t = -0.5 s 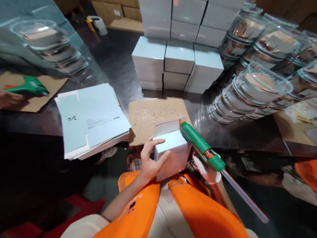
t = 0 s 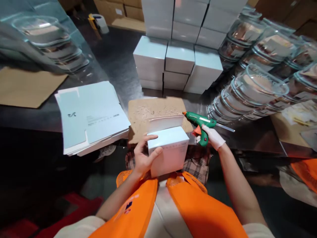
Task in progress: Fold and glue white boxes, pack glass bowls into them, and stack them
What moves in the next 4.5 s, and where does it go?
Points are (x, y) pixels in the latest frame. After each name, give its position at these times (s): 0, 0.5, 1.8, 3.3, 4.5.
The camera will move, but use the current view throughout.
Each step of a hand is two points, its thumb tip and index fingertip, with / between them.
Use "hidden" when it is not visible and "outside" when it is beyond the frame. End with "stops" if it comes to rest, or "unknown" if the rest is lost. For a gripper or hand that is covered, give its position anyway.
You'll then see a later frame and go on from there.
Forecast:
white cardboard box: (168, 151) (178, 155) (205, 89) (217, 48) (217, 48)
white cardboard box: (92, 116) (92, 116) (92, 116) (156, 148) (176, 152)
left hand: (161, 147)/(156, 139) (167, 148)/(162, 139) (135, 131)/(132, 108) (134, 153)/(143, 145) (165, 160)/(161, 151)
right hand: (200, 122)/(199, 133) (190, 132)/(189, 128) (214, 106)/(219, 98) (179, 152)/(176, 149) (190, 149)/(193, 138)

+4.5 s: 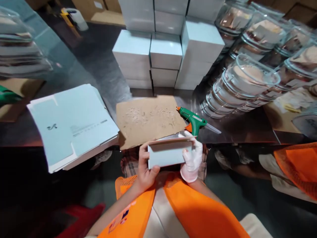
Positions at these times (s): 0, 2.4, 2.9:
white cardboard box: (170, 153) (156, 151) (160, 162)
left hand: (158, 165)/(153, 155) (152, 149)/(146, 141) (149, 151)/(135, 133)
right hand: (183, 150)/(186, 138) (197, 121)/(197, 130) (190, 141)/(176, 134)

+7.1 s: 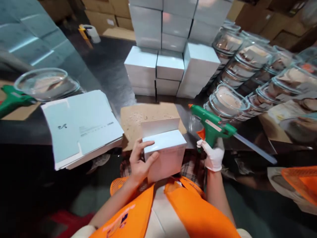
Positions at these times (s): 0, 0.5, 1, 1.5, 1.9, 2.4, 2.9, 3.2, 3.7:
green hot glue gun: (211, 124) (204, 131) (195, 138) (188, 125) stops
white cardboard box: (165, 153) (169, 149) (163, 152) (166, 156) (167, 160) (162, 153) (169, 67) (173, 59) (171, 56)
white cardboard box: (82, 126) (82, 126) (82, 126) (82, 126) (82, 126) (82, 126) (82, 126) (85, 125) (92, 101)
left hand: (156, 153)/(152, 146) (166, 151)/(162, 146) (158, 151)/(154, 146) (158, 153)/(154, 146) (155, 149)/(145, 136) (152, 141)/(151, 140) (131, 139)/(109, 117) (73, 122)/(59, 120) (71, 146)/(56, 131)

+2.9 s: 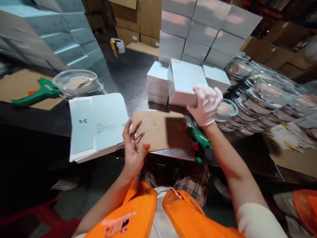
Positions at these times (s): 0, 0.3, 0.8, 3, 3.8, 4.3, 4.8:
green hot glue gun: (200, 139) (200, 139) (200, 139) (200, 139) (226, 141) (186, 165) (207, 146)
white cardboard box: (187, 84) (191, 77) stops
white cardboard box: (98, 124) (103, 123) (117, 102) (176, 165) (171, 156) (177, 153) (170, 157)
left hand: (148, 142)/(131, 119) (98, 118)/(84, 115) (94, 140)/(85, 124) (170, 183)/(167, 168) (167, 155)/(162, 147) (173, 159)/(171, 150) (166, 157)/(162, 149)
right hand: (190, 105)/(192, 91) (187, 88)/(196, 72) (186, 158)/(190, 146) (191, 162)/(199, 154) (205, 155)/(206, 154) (176, 172)/(180, 168) (197, 154)/(195, 154)

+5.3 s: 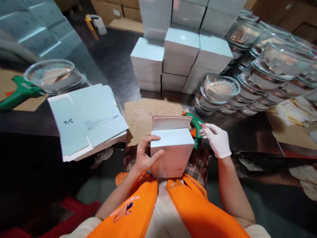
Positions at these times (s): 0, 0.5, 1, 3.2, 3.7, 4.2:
white cardboard box: (171, 151) (170, 159) (164, 152) (176, 134) (172, 135) (168, 137)
left hand: (163, 150)/(158, 141) (159, 152)/(151, 137) (153, 142)/(148, 137) (168, 156)/(168, 123) unknown
right hand: (199, 127)/(197, 127) (192, 157)/(183, 141) (196, 155)/(194, 139) unknown

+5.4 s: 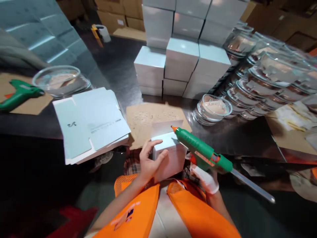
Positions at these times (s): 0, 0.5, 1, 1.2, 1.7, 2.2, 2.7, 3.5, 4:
green hot glue gun: hidden (184, 152) (206, 134) (198, 126) stops
white cardboard box: (169, 155) (172, 151) (166, 155) (167, 158) (175, 162) (168, 163) (160, 140) (150, 46) (150, 46)
white cardboard box: (91, 123) (91, 123) (91, 123) (91, 123) (91, 123) (91, 123) (91, 123) (94, 121) (169, 149)
left hand: (166, 149)/(162, 143) (169, 153)/(165, 146) (161, 149)/(157, 144) (159, 150)/(155, 144) (165, 157)/(161, 149) (164, 156)/(161, 154) (116, 133)/(121, 120) (83, 121)/(66, 126) (133, 160)/(145, 149)

